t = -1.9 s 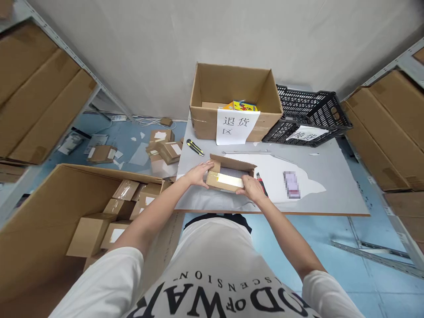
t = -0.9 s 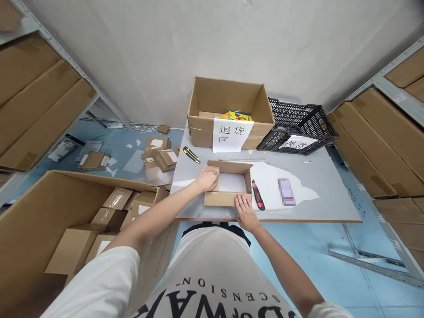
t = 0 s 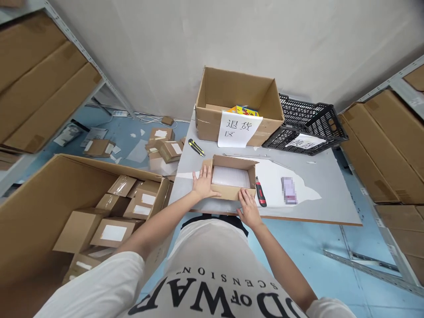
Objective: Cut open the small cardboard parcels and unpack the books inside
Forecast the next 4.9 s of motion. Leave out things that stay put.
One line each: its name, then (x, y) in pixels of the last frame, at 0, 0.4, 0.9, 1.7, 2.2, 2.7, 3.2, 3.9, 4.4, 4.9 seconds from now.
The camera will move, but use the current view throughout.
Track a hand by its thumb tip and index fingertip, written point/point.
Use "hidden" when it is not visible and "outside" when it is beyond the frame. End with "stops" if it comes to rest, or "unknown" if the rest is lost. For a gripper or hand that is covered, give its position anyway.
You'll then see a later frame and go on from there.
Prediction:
small open cardboard box: (231, 178) (230, 178) (229, 176) (230, 175) (230, 174) (232, 176) (234, 184) (213, 166) stops
white foam sleeve: (231, 177) (231, 177) (226, 174) (226, 175) (227, 172) (229, 171) (248, 172) (253, 189) stops
thin book with colorful cover: hidden hidden hidden hidden hidden hidden (247, 166) (243, 178) (240, 181) (240, 184)
right hand: (239, 208)/(239, 192) (240, 197)/(238, 190) (228, 184)/(239, 174) (234, 183)/(243, 175) (236, 177)/(240, 174) (240, 174)/(237, 173) (263, 159)/(259, 158) (270, 159)/(258, 161) unknown

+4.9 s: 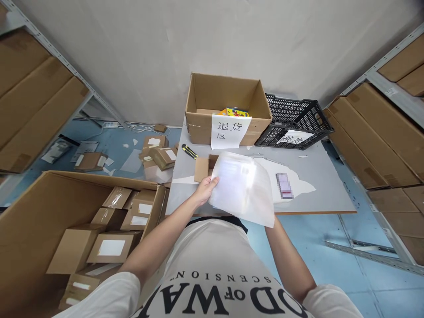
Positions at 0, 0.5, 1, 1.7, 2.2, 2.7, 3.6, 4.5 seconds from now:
white foam sleeve: (241, 187) (232, 179) (214, 163) (220, 168) (228, 179) (210, 166) (225, 160) (231, 158)
thin book with colorful cover: (235, 184) (252, 187) (279, 183) (256, 180) (246, 187) (251, 181) (244, 181) (246, 180)
left hand: (220, 179)/(223, 181) (212, 174)/(215, 176) (198, 168)/(199, 164) (207, 173)/(210, 168) (222, 180)/(223, 172) (204, 169)/(202, 167) (226, 170)/(232, 172) (236, 180)/(234, 175)

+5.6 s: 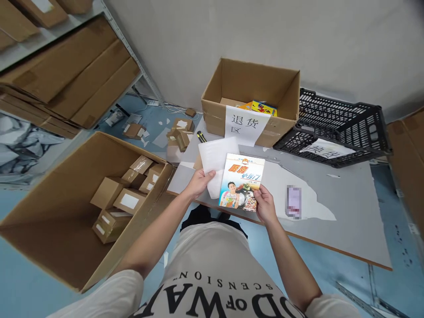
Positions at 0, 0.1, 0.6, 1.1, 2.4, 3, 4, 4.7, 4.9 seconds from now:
small open cardboard box: (199, 163) (199, 163) (199, 163) (199, 163) (199, 163) (199, 163) (219, 185) (172, 138) (164, 132)
white foam sleeve: (215, 162) (211, 164) (202, 160) (203, 162) (194, 163) (194, 163) (201, 174) (162, 127) (154, 123)
thin book with colorful cover: (241, 183) (242, 183) (246, 179) (241, 165) (258, 102) (239, 98) hidden hidden hidden
left hand: (216, 173)/(218, 170) (208, 172)/(211, 169) (197, 164)/(195, 159) (201, 166)/(201, 162) (231, 85)/(233, 92) (206, 122)/(209, 121) (191, 178)/(194, 172) (133, 131)/(135, 124) (129, 127)/(131, 121)
right hand: (255, 191)/(252, 183) (256, 190)/(254, 182) (258, 191)/(261, 184) (256, 176)/(260, 169) (266, 103)/(267, 101) (258, 146)/(263, 140) (240, 193)/(246, 187) (178, 150)/(186, 143) (163, 142)/(172, 137)

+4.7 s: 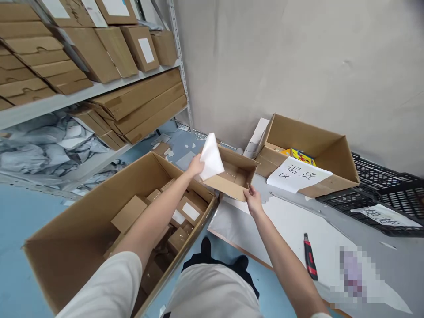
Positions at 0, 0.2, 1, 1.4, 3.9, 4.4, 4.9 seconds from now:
small open cardboard box: (231, 174) (218, 166) (208, 177) stops
white foam sleeve: (211, 158) (201, 152) (206, 170) stops
sealed cardboard parcel with white label: (178, 217) (178, 217) (178, 217) (178, 217) (139, 209) (225, 210) (290, 231)
left hand: (204, 163)/(205, 157) (196, 157)/(197, 151) (178, 162)/(177, 160) (136, 193)/(140, 192) unknown
right hand: (245, 189)/(247, 182) (226, 177)/(229, 172) (209, 177)/(215, 172) (189, 186)/(191, 180) (158, 209)/(161, 194) (244, 227)/(244, 206) (313, 254)/(308, 238)

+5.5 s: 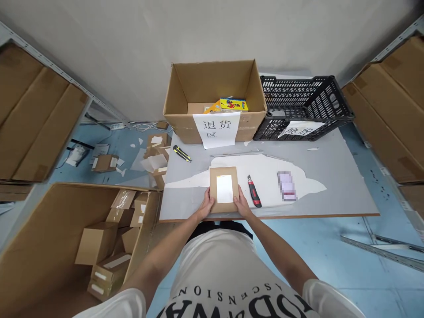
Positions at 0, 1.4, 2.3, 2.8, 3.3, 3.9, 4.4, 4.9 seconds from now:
left hand: (213, 197)/(212, 186) (211, 165)/(214, 169) (190, 196)/(199, 195) (193, 196)/(200, 194) unknown
right hand: (234, 197)/(239, 185) (246, 205)/(237, 202) (236, 170)/(237, 175) (239, 174)/(242, 170) (236, 209)/(242, 193) (235, 205)/(237, 196) (237, 198)/(236, 194) (238, 188)/(239, 192)

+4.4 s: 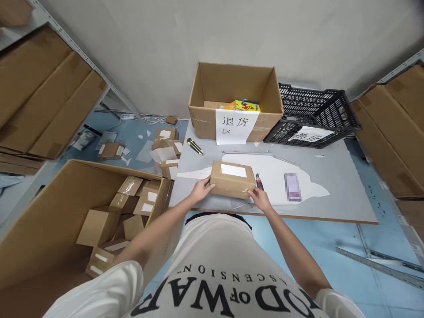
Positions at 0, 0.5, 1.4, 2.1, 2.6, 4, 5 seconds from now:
left hand: (215, 186)/(215, 177) (218, 181)/(215, 177) (209, 179)/(210, 178) (212, 189)/(214, 185) (215, 178)/(216, 178) (213, 196)/(213, 186) (215, 176)/(215, 179)
right hand: (248, 191)/(247, 187) (250, 181)/(249, 186) (257, 185)/(254, 182) (251, 194)/(247, 191) (252, 182)/(253, 190) (251, 201)/(251, 189) (254, 180)/(253, 187)

